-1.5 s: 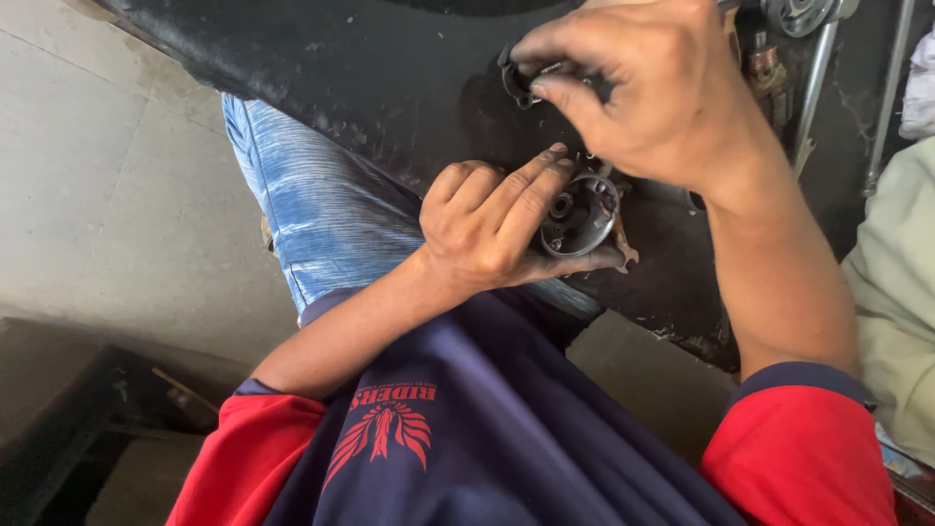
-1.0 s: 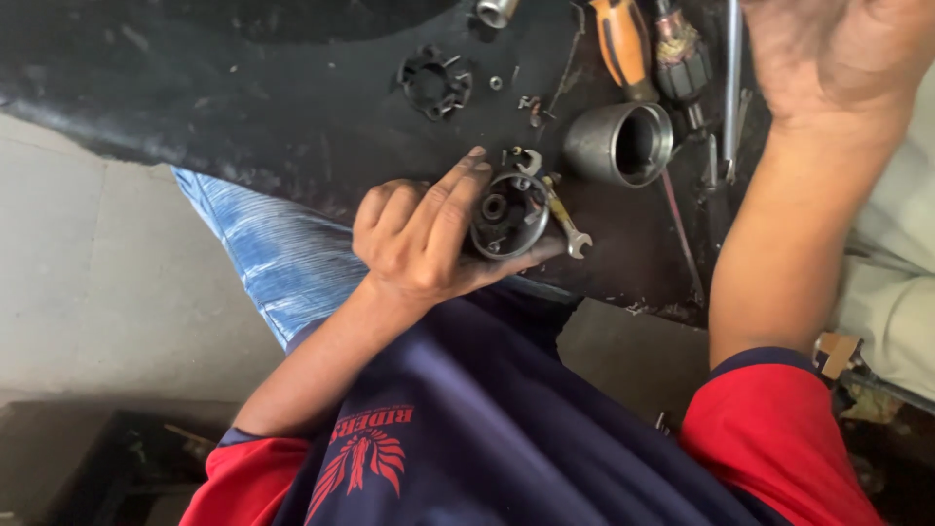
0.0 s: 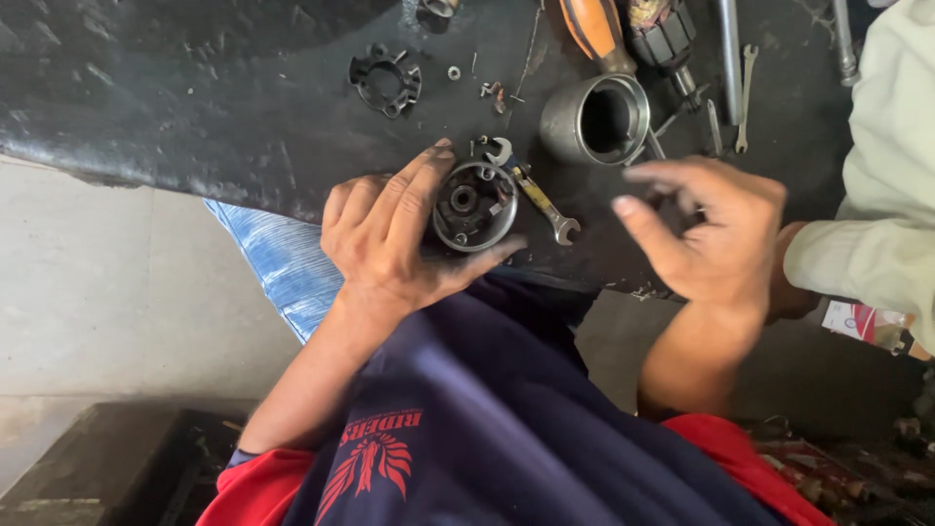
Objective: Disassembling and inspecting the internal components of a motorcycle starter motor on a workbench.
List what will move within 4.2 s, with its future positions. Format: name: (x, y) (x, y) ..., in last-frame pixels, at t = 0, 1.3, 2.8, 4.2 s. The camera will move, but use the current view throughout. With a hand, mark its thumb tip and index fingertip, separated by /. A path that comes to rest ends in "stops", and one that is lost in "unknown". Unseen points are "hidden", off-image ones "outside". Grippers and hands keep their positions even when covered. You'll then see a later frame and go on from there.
left hand: (517, 226)/(439, 155) (498, 235)/(441, 141) (501, 235)/(436, 146) (493, 237)/(437, 153)
right hand: (626, 198)/(641, 170) (513, 194)/(492, 188) (630, 212)/(614, 221) (497, 204)/(506, 184)

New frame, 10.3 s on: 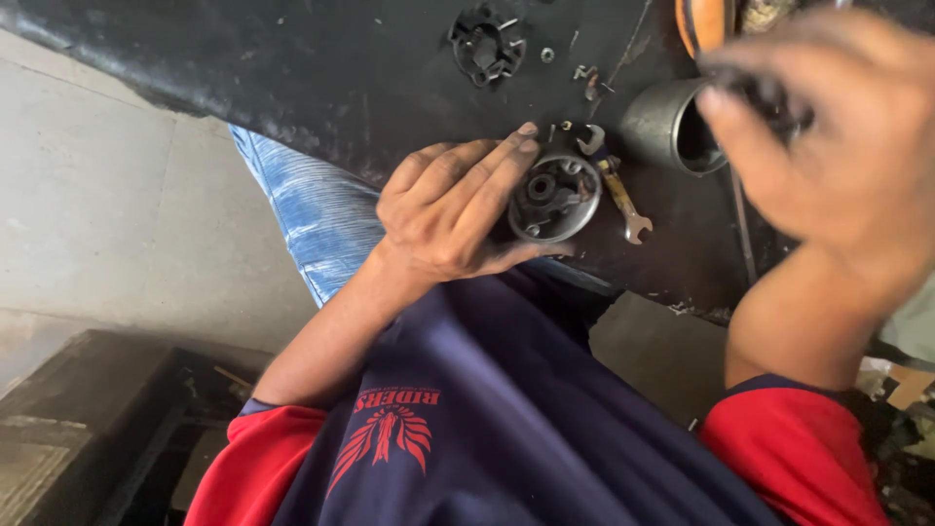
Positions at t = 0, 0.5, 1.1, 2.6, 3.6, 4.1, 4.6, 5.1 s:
round metal starter motor end cap: (554, 199) (547, 224) (543, 226) (543, 214) (535, 204) (533, 208) (532, 208) (533, 235)
wrench with blue and yellow tape: (614, 184) (627, 178) (633, 217) (600, 199) (612, 216) (640, 251) (654, 246) (662, 212)
dark flanged nut: hidden (605, 194) hidden hidden (600, 169) (595, 174) (593, 179) (604, 218)
small brass nut: hidden (600, 196) (596, 200) hidden hidden (584, 184) (583, 184) (593, 219)
left hand: (563, 229)/(517, 143) (561, 238)/(522, 171) (555, 245)/(518, 170) (561, 240)/(515, 159) (563, 256)/(501, 156) (552, 239)/(508, 152) (548, 234)/(509, 150) (554, 274)/(514, 170)
right hand: (720, 104)/(733, 73) (638, 222)/(653, 205) (585, 130)/(583, 123) (611, 228)/(631, 216) (627, 237)/(644, 223) (658, 257)/(664, 245) (650, 245)/(658, 226) (651, 211)/(668, 209)

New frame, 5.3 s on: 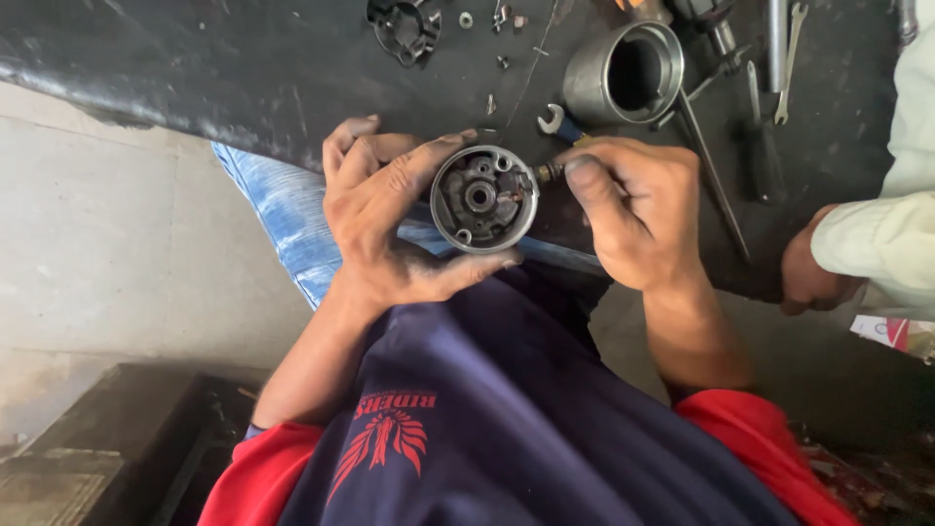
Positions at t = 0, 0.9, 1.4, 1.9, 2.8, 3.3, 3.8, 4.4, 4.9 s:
round metal starter motor end cap: (484, 199) (483, 206) (479, 198) (478, 198) (456, 195) (471, 215) stops
dark flanged nut: (558, 169) (552, 172) (547, 164) (546, 162) (526, 140) (513, 125) stops
small brass nut: (544, 174) (538, 177) (535, 169) (531, 165) (510, 156) (526, 185) (536, 189) (541, 189) (542, 181)
left hand: (518, 248)/(457, 146) (512, 249)/(451, 148) (509, 241)/(447, 141) (508, 242)/(448, 141) (496, 218)/(416, 136) (503, 249)/(438, 157) (513, 260)/(447, 162) (509, 258)/(443, 157) (510, 252)/(446, 152)
right hand: (578, 159)/(576, 162) (572, 165)/(551, 158) (553, 189)/(549, 160) (560, 175)/(544, 151) (532, 184)/(538, 168) (562, 164)/(545, 178) (562, 195)/(554, 172) (562, 193)/(547, 178) (560, 211)/(557, 130)

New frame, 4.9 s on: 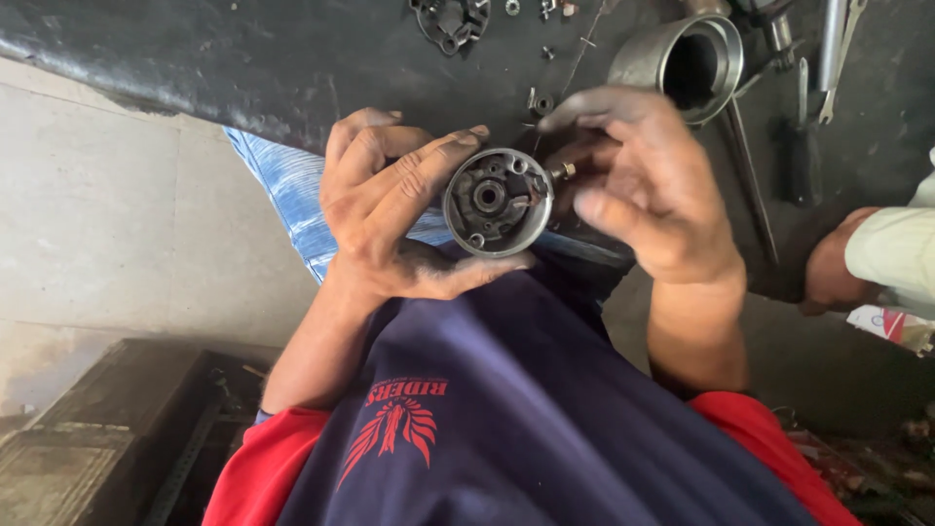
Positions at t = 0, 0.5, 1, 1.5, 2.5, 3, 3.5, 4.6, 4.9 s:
round metal starter motor end cap: (497, 203) (491, 198) (490, 196) (489, 195) (480, 201) (480, 200) (480, 202) (479, 215) (483, 210)
small brass nut: (568, 169) (565, 163) (564, 159) (565, 164) (575, 175) (589, 166) hidden hidden hidden
left hand: (530, 246)/(466, 136) (525, 239)/(460, 135) (523, 237)/(462, 132) (521, 238)/(460, 130) (515, 252)/(454, 137) (513, 247)/(452, 140) (511, 253)/(455, 142) (512, 263)/(464, 152) (514, 261)/(465, 149)
right hand: (587, 203)/(588, 114) (567, 174)/(559, 154) (579, 174)/(556, 144) (586, 168)/(550, 134) (565, 195)/(579, 158) (599, 173)/(594, 145) (617, 160)/(579, 138) (531, 214)/(549, 174) (535, 212)/(546, 175)

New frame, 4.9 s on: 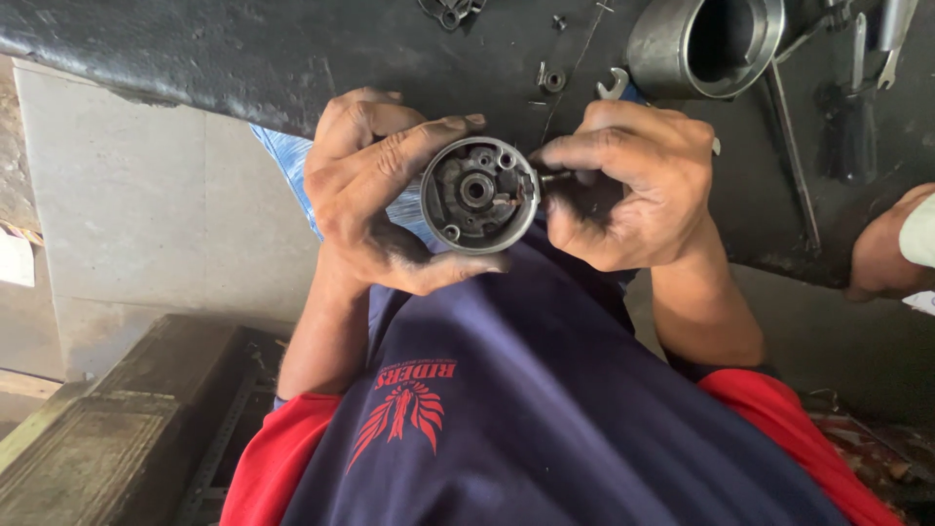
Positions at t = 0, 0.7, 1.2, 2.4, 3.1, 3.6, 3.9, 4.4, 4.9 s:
round metal starter motor end cap: (479, 194) (476, 195) (474, 203) (462, 198) (472, 199) (498, 164) (505, 136) (497, 117) (468, 125)
left hand: (514, 249)/(457, 128) (515, 244)/(454, 127) (512, 259)/(455, 133) (495, 255)/(444, 120) (493, 265)/(462, 116) (514, 224)/(469, 93) (526, 199)/(474, 73) (502, 168)/(472, 116) (485, 134)/(468, 116)
right hand: (538, 195)/(551, 155) (539, 193)/(563, 156) (565, 194)/(583, 159) (588, 191)/(580, 172) (544, 206)/(564, 176) (562, 170)/(563, 138) (554, 165)/(552, 123) (537, 156)/(552, 92) (526, 156)/(544, 95)

